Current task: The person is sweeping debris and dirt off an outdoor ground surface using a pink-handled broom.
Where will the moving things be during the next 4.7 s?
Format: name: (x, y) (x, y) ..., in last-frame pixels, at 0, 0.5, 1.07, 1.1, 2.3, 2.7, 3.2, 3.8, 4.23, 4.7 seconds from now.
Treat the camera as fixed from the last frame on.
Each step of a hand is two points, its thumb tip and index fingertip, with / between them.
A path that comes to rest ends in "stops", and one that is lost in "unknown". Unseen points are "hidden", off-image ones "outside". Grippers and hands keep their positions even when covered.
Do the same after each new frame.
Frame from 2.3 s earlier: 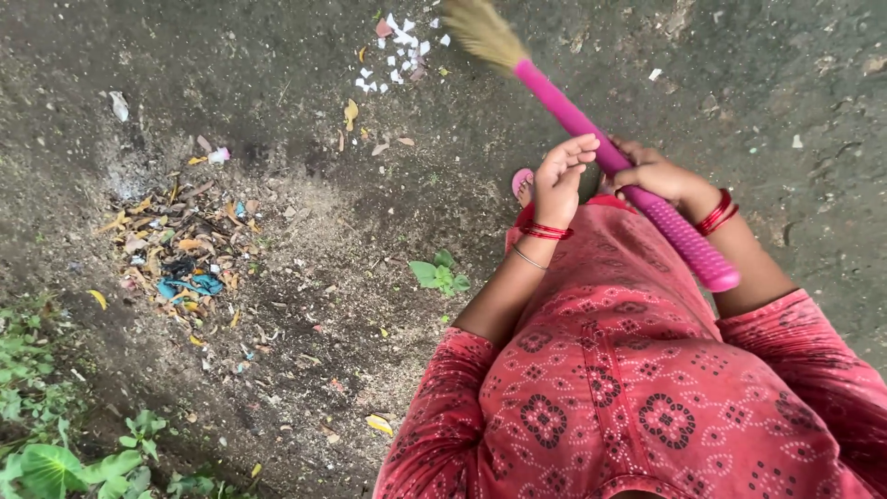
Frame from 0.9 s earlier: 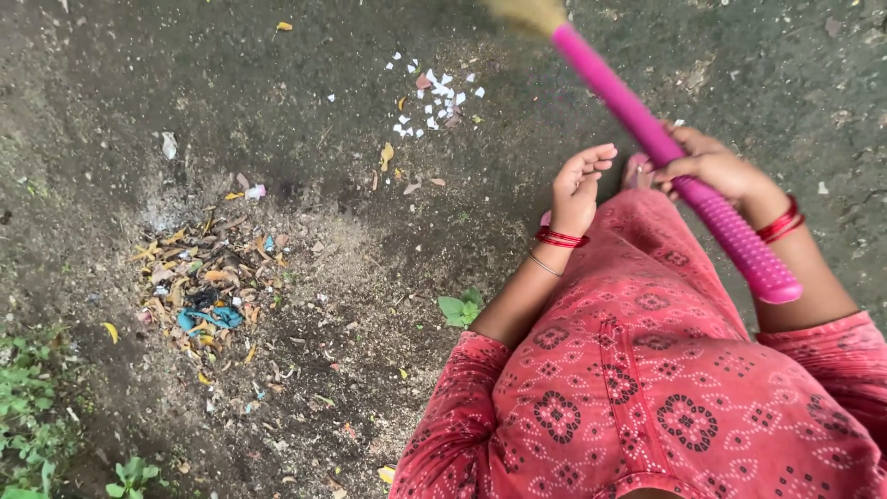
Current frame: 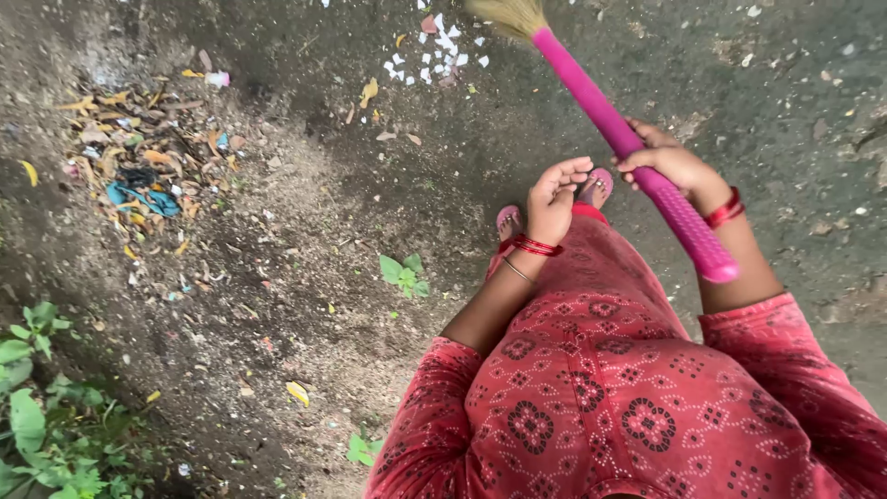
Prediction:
pink-handled grass broom: (607, 121) (651, 101) (500, 141) (500, 141) (409, 177) (401, 215) (371, 187) (399, 191) (385, 174) (436, 128)
left hand: (568, 188)/(584, 161) (546, 186)/(553, 157) (472, 203)/(473, 175) (468, 204)/(469, 175) (386, 224)/(374, 203) (369, 237)/(357, 216) (361, 224)/(348, 204) (385, 235)/(374, 214) (374, 223)/(363, 202) (375, 206)/(364, 185)
right hand: (624, 165)/(620, 121) (640, 149)/(657, 99) (518, 175)/(515, 136) (518, 176)/(515, 135) (421, 209)/(422, 200) (403, 241)/(410, 241) (382, 222)/(385, 198) (407, 228)/(408, 197) (399, 216)/(396, 167) (431, 170)/(445, 136)

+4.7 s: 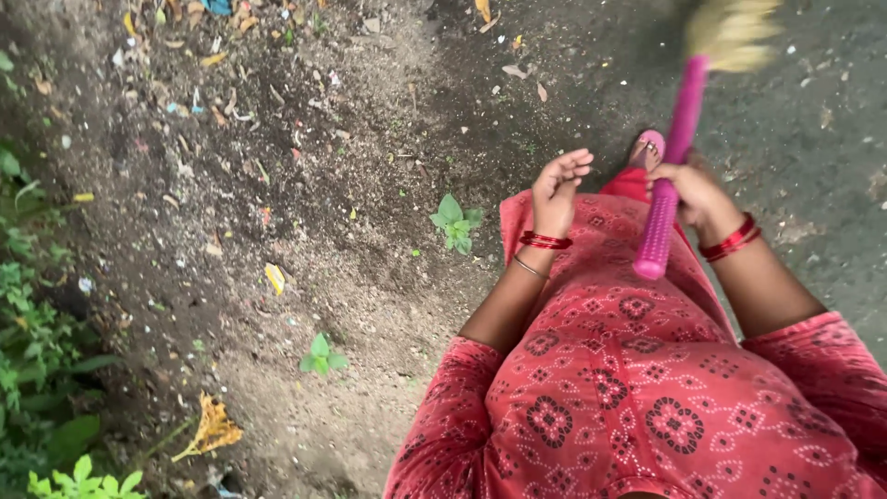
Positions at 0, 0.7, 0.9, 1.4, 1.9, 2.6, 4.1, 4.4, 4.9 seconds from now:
pink-handled grass broom: (682, 132) (800, 43) (834, 24) (739, 23) outside outside outside outside outside
left hand: (572, 179)/(581, 152) (646, 102)/(661, 69) (658, 101)/(671, 68) (673, 86)/(691, 46) (735, 52)/(766, 7) outside outside outside outside
right hand: (651, 174)/(673, 142) (785, 108)/(797, 42) (788, 90)/(820, 38) (756, 84)/(754, 30) (868, 23)/outside outside outside outside outside

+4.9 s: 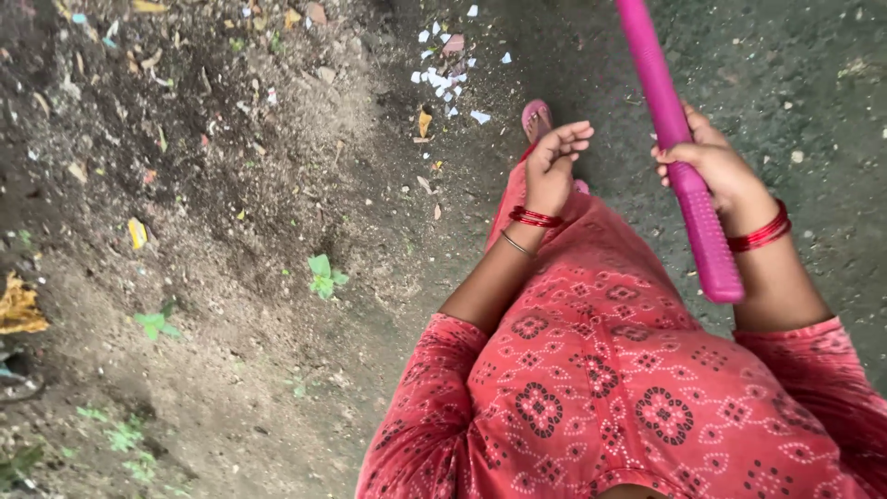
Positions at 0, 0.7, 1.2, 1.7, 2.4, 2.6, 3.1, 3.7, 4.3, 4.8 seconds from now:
pink-handled grass broom: (667, 111) outside outside outside outside outside (701, 59) outside outside outside
left hand: (567, 158)/(582, 125) outside outside outside (627, 10)/outside (641, 47)/(602, 37) (702, 90)/(664, 89) outside outside outside
right hand: (663, 155)/(666, 100) outside outside outside outside outside (746, 18)/(699, 57) outside outside outside

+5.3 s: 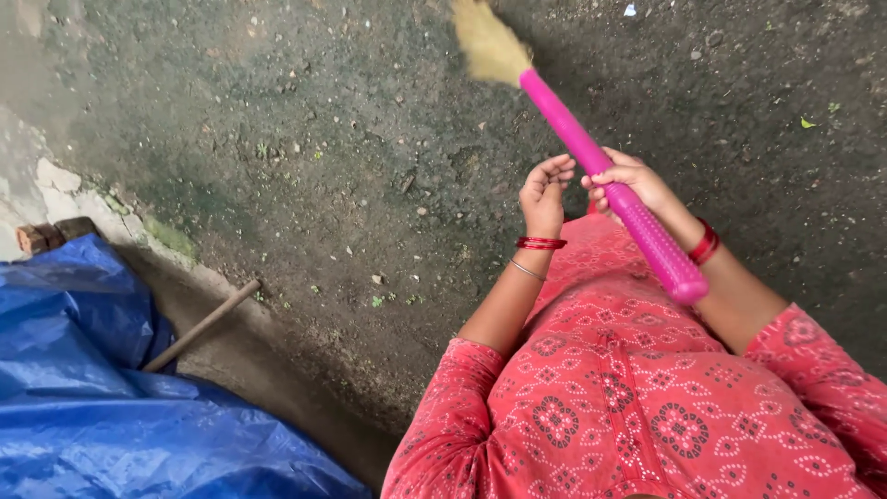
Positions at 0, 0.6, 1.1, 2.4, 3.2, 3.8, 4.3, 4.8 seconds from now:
pink-handled grass broom: (585, 148) (865, 74) (736, 111) (884, 110) (873, 108) outside (737, 13) outside
left hand: (556, 181)/(564, 158) (670, 156)/(685, 125) (696, 151)/(712, 119) (689, 168)/(714, 134) (741, 162)/(771, 127) (767, 148)/(802, 113) (694, 71)/(717, 31) (652, 21)/outside
right hand: (598, 178)/(584, 153) (855, 123)/(864, 85) (758, 145)/(737, 113) (885, 144)/(883, 119) (886, 142)/(862, 114) outside (755, 40)/(745, 5) outside

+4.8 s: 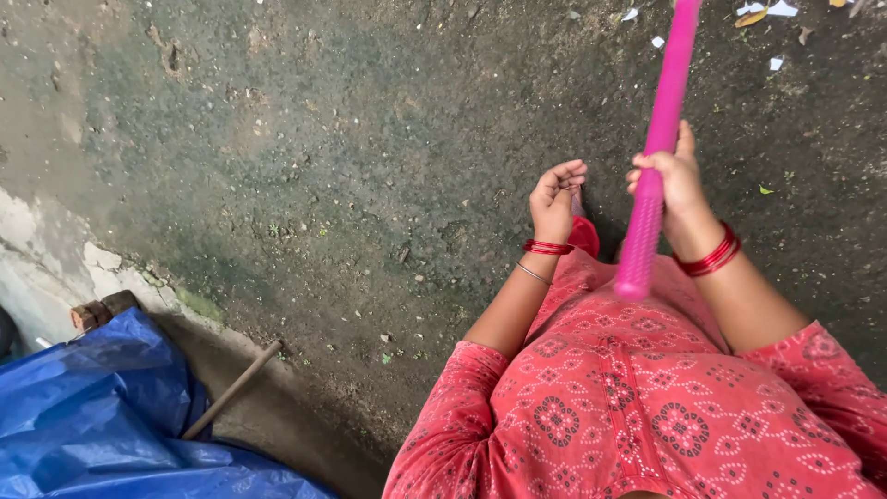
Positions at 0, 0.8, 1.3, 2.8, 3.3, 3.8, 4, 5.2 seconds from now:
pink-handled grass broom: (667, 108) (560, 83) (556, 51) (780, 125) (758, 199) outside outside outside
left hand: (567, 190)/(576, 164) (503, 165)/(503, 140) (523, 148)/(524, 119) (593, 171)/(612, 143) (661, 187)/(688, 157) (734, 208)/(765, 181) (754, 211)/(787, 184) (801, 225)/(841, 206)
right hand: (643, 159)/(666, 118) (540, 118)/(555, 91) (551, 83)/(578, 44) (753, 158)/(786, 121) (793, 231)/(768, 187) outside outside outside

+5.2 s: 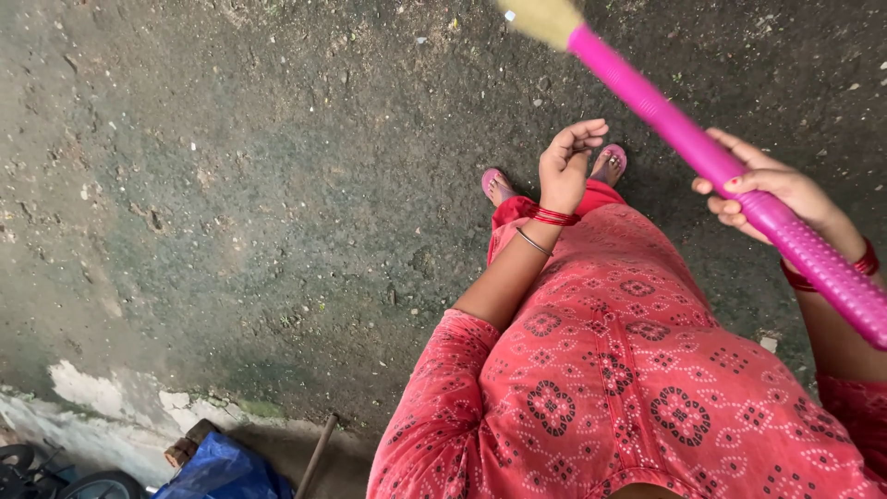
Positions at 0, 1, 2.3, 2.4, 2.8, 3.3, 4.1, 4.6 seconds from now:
pink-handled grass broom: (682, 133) (730, 130) (624, 109) (599, 96) (586, 74) (503, 130) (497, 127) (504, 96)
left hand: (583, 151)/(597, 123) (605, 155)/(624, 124) (531, 173)/(544, 144) (516, 175)/(527, 148) (491, 179)/(503, 151) (442, 182)/(447, 153) (433, 185)/(435, 158) (440, 184)/(443, 156)
right hand: (735, 186)/(709, 129) (780, 180)/(755, 122) (588, 144)/(601, 135) (579, 118)/(588, 112) (559, 107)/(583, 68) (482, 150)/(487, 148) (476, 147)/(486, 140) (488, 114)/(502, 64)

